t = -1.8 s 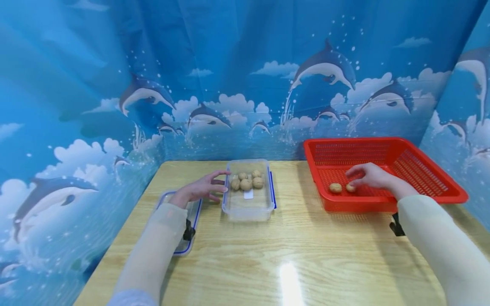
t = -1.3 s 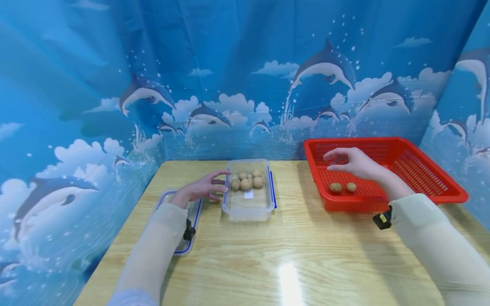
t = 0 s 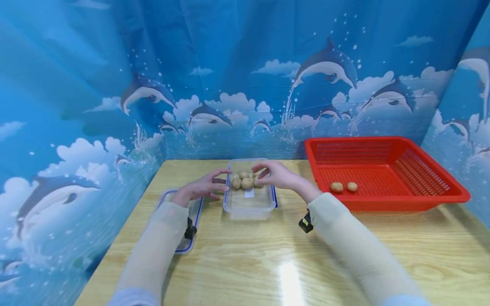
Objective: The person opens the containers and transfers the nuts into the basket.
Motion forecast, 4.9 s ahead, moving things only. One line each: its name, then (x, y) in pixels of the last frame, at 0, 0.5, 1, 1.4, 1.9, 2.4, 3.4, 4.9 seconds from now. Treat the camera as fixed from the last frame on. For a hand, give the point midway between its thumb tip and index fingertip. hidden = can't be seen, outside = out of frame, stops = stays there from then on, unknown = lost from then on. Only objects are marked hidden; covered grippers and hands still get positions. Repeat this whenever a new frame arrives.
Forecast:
walnut: (247, 184) (247, 184) (245, 184) (247, 189) (247, 192) (248, 185) (299, 162) (367, 173)
right hand: (252, 176) (248, 177) (244, 182) (243, 188) (244, 191) (244, 185) (295, 163) (364, 172)

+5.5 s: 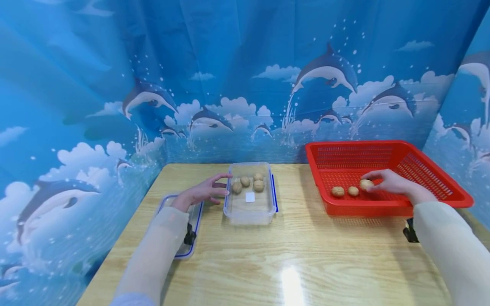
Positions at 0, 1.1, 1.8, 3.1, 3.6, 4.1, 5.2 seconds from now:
right hand: (363, 185) (360, 180) (314, 166) (247, 180) (239, 184) (237, 188) (235, 193)

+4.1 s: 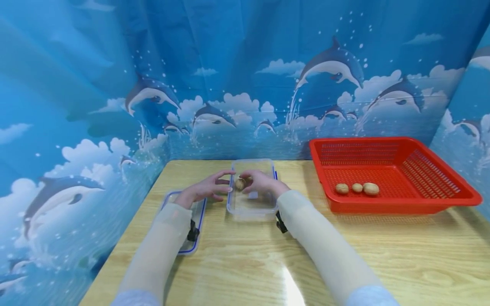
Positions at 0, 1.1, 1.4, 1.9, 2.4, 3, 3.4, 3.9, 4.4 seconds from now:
walnut: (240, 184) (240, 190) (243, 184) (257, 172) (277, 158) (310, 157) (328, 159) (342, 165) (353, 173)
right hand: (240, 185) (238, 190) (242, 184) (255, 172) (276, 160) (309, 158) (326, 160) (340, 167) (351, 175)

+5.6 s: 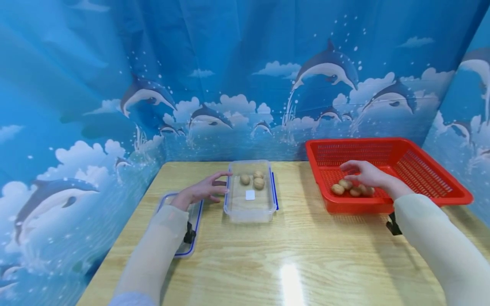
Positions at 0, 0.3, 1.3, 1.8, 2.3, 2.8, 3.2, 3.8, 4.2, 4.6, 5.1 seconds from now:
walnut: (259, 184) (259, 184) (259, 184) (259, 184) (259, 184) (250, 186) (247, 188) (241, 193) (240, 195) (241, 189) (253, 179)
right hand: (341, 174) (327, 164) (273, 167) (257, 174) (255, 178) (250, 183) (247, 184) (240, 191) (237, 195) (239, 190) (250, 180)

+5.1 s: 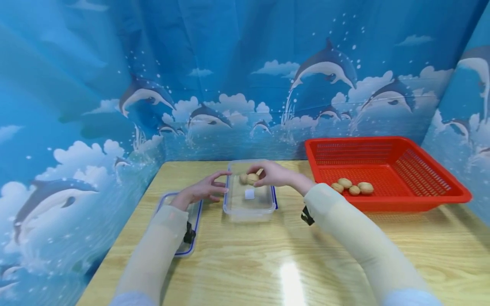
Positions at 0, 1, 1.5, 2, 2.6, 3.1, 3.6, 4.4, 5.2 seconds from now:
walnut: (252, 178) (310, 160) (340, 161) (360, 164) (371, 172) (377, 180) (377, 186) stops
right hand: (249, 179) (308, 162) (337, 162) (356, 164) (368, 173) (374, 180) (375, 185) (373, 173) (325, 162)

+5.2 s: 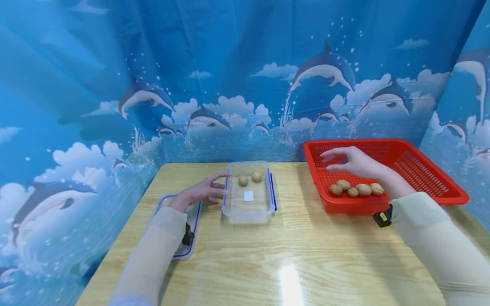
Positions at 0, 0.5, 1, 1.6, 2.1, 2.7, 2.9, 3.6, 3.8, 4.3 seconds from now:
walnut: (243, 180) (243, 180) (243, 180) (243, 180) (243, 180) (243, 180) (243, 180) (243, 190) stops
right hand: (323, 164) (298, 166) (274, 168) (258, 170) (250, 171) (241, 176) (240, 177) (240, 188) (241, 191) (241, 193)

